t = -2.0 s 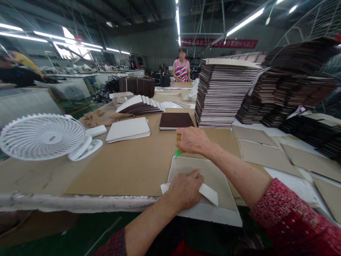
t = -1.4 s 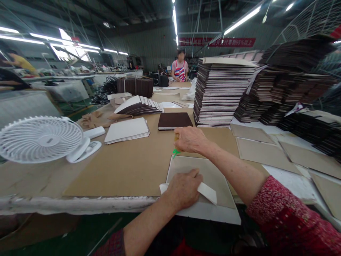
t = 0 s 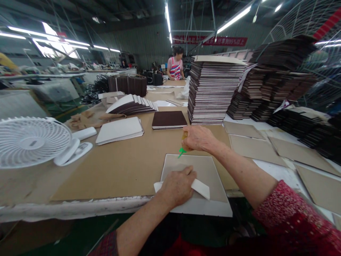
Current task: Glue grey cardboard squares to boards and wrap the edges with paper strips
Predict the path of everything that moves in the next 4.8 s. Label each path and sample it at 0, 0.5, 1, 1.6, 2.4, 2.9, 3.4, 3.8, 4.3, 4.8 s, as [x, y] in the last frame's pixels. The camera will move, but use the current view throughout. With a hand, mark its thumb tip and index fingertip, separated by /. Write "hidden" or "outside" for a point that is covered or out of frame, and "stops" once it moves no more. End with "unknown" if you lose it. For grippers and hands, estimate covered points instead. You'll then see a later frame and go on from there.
amber glue bottle with green nozzle: [186, 139] [193, 140] [189, 140] [200, 141] [226, 143] [219, 143] [216, 143] [183, 142] [180, 142] [239, 156]
right hand: [187, 141]/[186, 137] [192, 142]/[192, 138] [189, 142]/[189, 139] [198, 144]/[201, 140] [223, 143]/[224, 140] [214, 144]/[216, 140] [213, 143]/[214, 138] [183, 144]/[185, 139] [180, 144]/[182, 140] [246, 152]/[239, 148]

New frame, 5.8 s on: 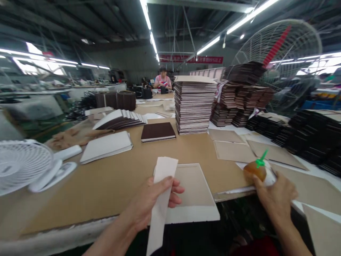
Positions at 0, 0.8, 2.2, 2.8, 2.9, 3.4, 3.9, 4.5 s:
bunch of white paper strips: [161, 199] [157, 207] [151, 209] [152, 213] [149, 211] [141, 205] [134, 195] [142, 178]
single white paper strip: hidden [179, 188] [189, 205] [167, 215] [155, 212] [162, 177] [170, 177] [176, 168]
left hand: [173, 176]/[177, 184] [169, 192]/[175, 193] [158, 180]/[160, 180] [158, 192]/[163, 188] [151, 184]/[161, 187] [155, 184]/[156, 182] [150, 179]/[147, 180] [154, 164]/[150, 167]

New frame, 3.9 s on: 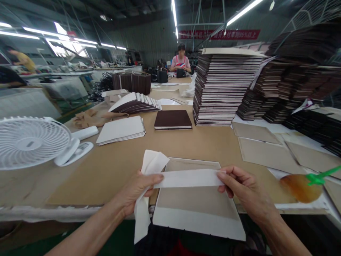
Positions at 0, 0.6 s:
bunch of white paper strips: [145, 192] [155, 172]
single white paper strip: [188, 178] [193, 166]
left hand: [164, 177]/[160, 175] [169, 158]/[164, 160]
right hand: [219, 171]/[218, 176] [216, 165]/[216, 166]

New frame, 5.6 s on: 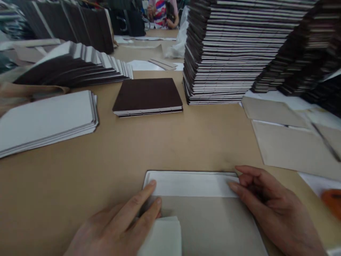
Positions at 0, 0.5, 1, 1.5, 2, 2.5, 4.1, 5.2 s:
white board faced with grey cardboard: [200, 226] [200, 226] [200, 226] [200, 226] [199, 225] [214, 202] [144, 90] [140, 86]
bunch of white paper strips: [160, 240] [147, 251] outside outside outside hidden [51, 210] [3, 172]
single white paper strip: [193, 185] [190, 186] [192, 186] [199, 200] [204, 208] hidden [142, 74] [137, 72]
right hand: [235, 185]/[237, 172] [236, 183]/[237, 172] [242, 183]/[237, 189] outside/[307, 251] unknown

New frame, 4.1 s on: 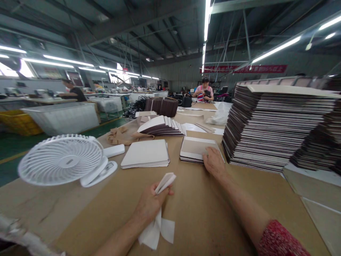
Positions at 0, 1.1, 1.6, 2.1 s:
bunch of white paper strips: [157, 208] [124, 177] [125, 178] [123, 181]
left hand: [169, 187]/[172, 189] [135, 160]/[129, 160] [134, 159]/[127, 162] [134, 160]/[130, 161]
right hand: [202, 154]/[205, 150] [163, 161]/[166, 158] unknown

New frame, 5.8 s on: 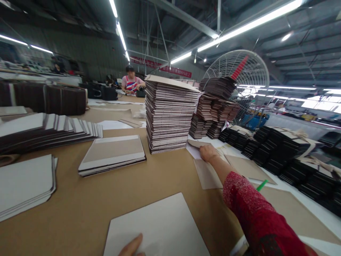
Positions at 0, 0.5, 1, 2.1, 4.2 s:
grey cardboard square: [199, 144] [212, 122] [197, 215] outside [145, 249]
right hand: [199, 153]/[201, 149] [226, 129]/[229, 128] outside outside/[232, 241] [185, 223]/[185, 208]

